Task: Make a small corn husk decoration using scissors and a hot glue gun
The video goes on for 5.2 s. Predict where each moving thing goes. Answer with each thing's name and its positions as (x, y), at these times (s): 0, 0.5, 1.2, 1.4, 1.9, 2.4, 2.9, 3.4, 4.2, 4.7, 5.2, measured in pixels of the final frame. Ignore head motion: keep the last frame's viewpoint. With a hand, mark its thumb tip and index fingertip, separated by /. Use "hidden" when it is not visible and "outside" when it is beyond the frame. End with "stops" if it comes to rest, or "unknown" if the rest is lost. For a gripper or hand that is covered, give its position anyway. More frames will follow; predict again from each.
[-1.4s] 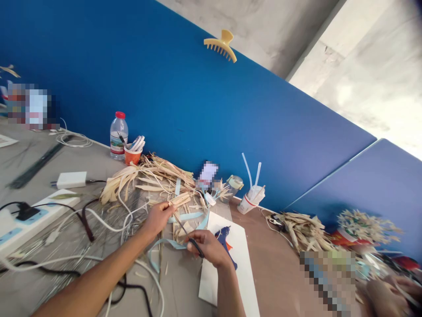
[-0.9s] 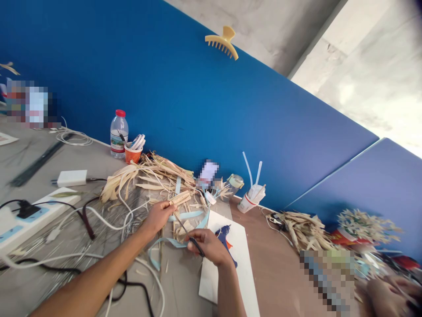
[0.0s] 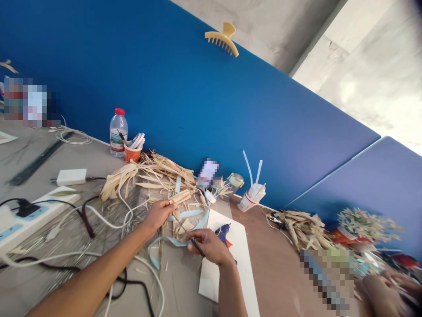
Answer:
black-handled scissors: (191, 237) (191, 238) (191, 236) (191, 236) (191, 236) (191, 237) (191, 235) (190, 235) (188, 240) (196, 227) (187, 231)
left hand: (178, 203)/(175, 212) (176, 200)/(173, 209) (178, 201)/(174, 210) (178, 202)/(175, 211) (178, 202)/(175, 210) (177, 201)/(174, 210) (178, 202)/(175, 210) (177, 203)/(176, 210) (177, 202)/(175, 210) (175, 198)/(173, 205) (175, 197)/(173, 201)
right hand: (188, 248)/(183, 244) (188, 249)/(185, 246) (189, 247)/(186, 245) (188, 247)/(185, 244) (188, 247)/(185, 244) (189, 249)/(187, 246) (188, 243)/(186, 242) (188, 244)/(183, 241) (187, 251)/(183, 247) (191, 230)/(190, 228) (181, 234)/(179, 230)

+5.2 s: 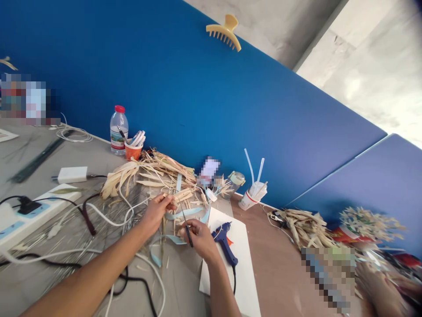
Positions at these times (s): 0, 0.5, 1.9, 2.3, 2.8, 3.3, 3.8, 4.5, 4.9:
black-handled scissors: (187, 229) (188, 227) (188, 225) (189, 226) (190, 226) (191, 226) (198, 220) (203, 212) (203, 212)
piece of corn husk: (182, 195) (183, 196) (183, 195) (183, 195) (183, 196) (182, 196) (183, 196) (182, 210) (190, 212)
left hand: (175, 195)/(173, 199) (176, 197)/(174, 199) (178, 198)/(175, 200) (177, 198)/(175, 200) (180, 199)/(178, 201) (182, 202)/(180, 201) (179, 200)/(178, 200) (185, 207)/(179, 206) (189, 213)/(185, 214)
right hand: (181, 231)/(180, 228) (182, 231)/(181, 227) (185, 230)/(181, 230) (186, 230)/(181, 229) (185, 229)/(183, 227) (187, 227)/(184, 225) (192, 229)/(199, 214) (198, 219)/(192, 218) (196, 215)/(194, 210)

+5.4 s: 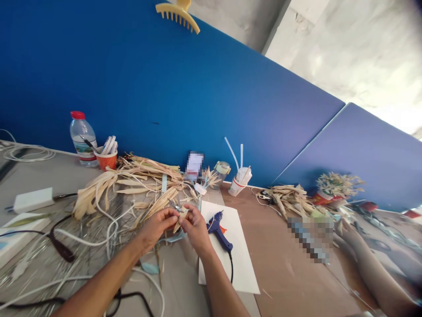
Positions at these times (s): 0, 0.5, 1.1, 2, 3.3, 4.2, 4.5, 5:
piece of corn husk: (180, 219) (178, 221) (179, 225) (188, 221) (177, 228) (195, 220) (196, 221) (180, 228)
left hand: (180, 217)/(178, 217) (180, 218)/(175, 222) (181, 219)/(176, 224) (181, 225)/(176, 228) (181, 217)/(177, 224) (154, 201)/(158, 201) (156, 199)/(155, 198) (150, 197)/(151, 199)
right hand: (180, 219)/(182, 209) (177, 224)/(180, 208) (179, 219)/(181, 222) (191, 209)/(192, 217) (177, 221)/(180, 222) (199, 206)/(200, 212) (197, 208)/(197, 213) (179, 224)/(177, 229)

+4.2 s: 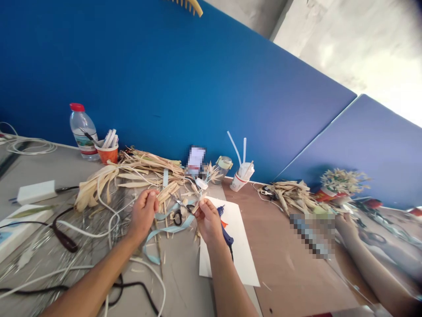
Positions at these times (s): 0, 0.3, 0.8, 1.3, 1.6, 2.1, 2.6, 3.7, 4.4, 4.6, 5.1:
piece of corn husk: (196, 214) (197, 215) (181, 222) (181, 218) (184, 208) (182, 210) (194, 228) (194, 228) (194, 228) (194, 228) hidden
thin corn husk strip: (154, 194) (156, 193) (152, 195) (155, 196) (168, 199) (173, 208) (171, 208) (172, 210) (170, 203) (184, 210) (177, 212)
left hand: (156, 194)/(160, 195) (157, 193)/(157, 192) (151, 191)/(152, 193) (158, 196)/(157, 194) (166, 199)/(171, 197) (176, 208)/(176, 215) (172, 210)/(174, 208) (172, 211)/(174, 210) (171, 203)/(176, 202) (176, 207)/(185, 212) (180, 213)/(180, 222)
right hand: (200, 201)/(202, 206) (198, 202)/(198, 208) (180, 218)/(178, 223) (181, 216)/(179, 221) (185, 209)/(183, 214) (189, 205)/(187, 204) (190, 183)/(188, 186) (195, 188)/(190, 188) (197, 207)/(193, 208) (192, 199)/(192, 201) (179, 209)/(178, 209)

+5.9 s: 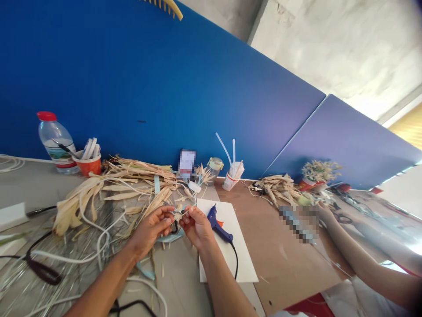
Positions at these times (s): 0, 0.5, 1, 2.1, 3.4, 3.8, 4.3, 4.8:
thin corn husk strip: (178, 214) (177, 219) (180, 219) (183, 222) (183, 221) (180, 219) (174, 218) (163, 223)
left hand: (173, 217)/(174, 209) (177, 221)/(178, 218) (180, 224)/(178, 229) (180, 227)/(181, 231) (177, 232)/(172, 233) (177, 224)/(169, 228) (174, 216)/(166, 221) (165, 211)/(158, 216)
right hand: (190, 208)/(189, 209) (179, 213)/(181, 218) (184, 212)/(184, 213) (192, 206)/(195, 216) (193, 205)/(197, 214) (189, 207)/(192, 217) (176, 214)/(181, 223) (168, 227)/(171, 230)

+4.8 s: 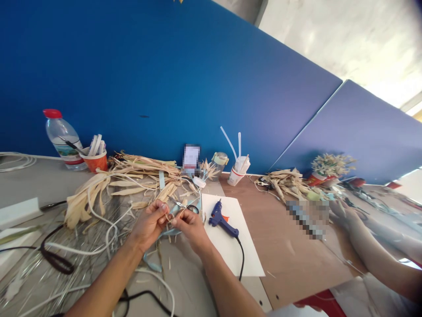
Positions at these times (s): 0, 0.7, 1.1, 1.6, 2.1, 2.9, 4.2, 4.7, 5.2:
thin corn husk strip: (168, 217) (169, 237) (168, 237) (169, 240) (170, 238) (172, 238) (167, 245) stops
left hand: (170, 206)/(163, 211) (181, 220)/(177, 222) (182, 219)/(179, 221) (183, 217)/(179, 221) (182, 216)/(178, 220) (183, 216)/(179, 220) (187, 224)/(183, 228) (186, 222)/(182, 228) (185, 219)/(180, 227)
right hand: (173, 222)/(176, 224) (177, 220)/(175, 218) (180, 218)/(183, 217) (183, 214)/(184, 217) (182, 215)/(181, 214) (182, 214)/(184, 217) (188, 207)/(193, 219) (184, 213)/(187, 218) (183, 216)/(182, 216)

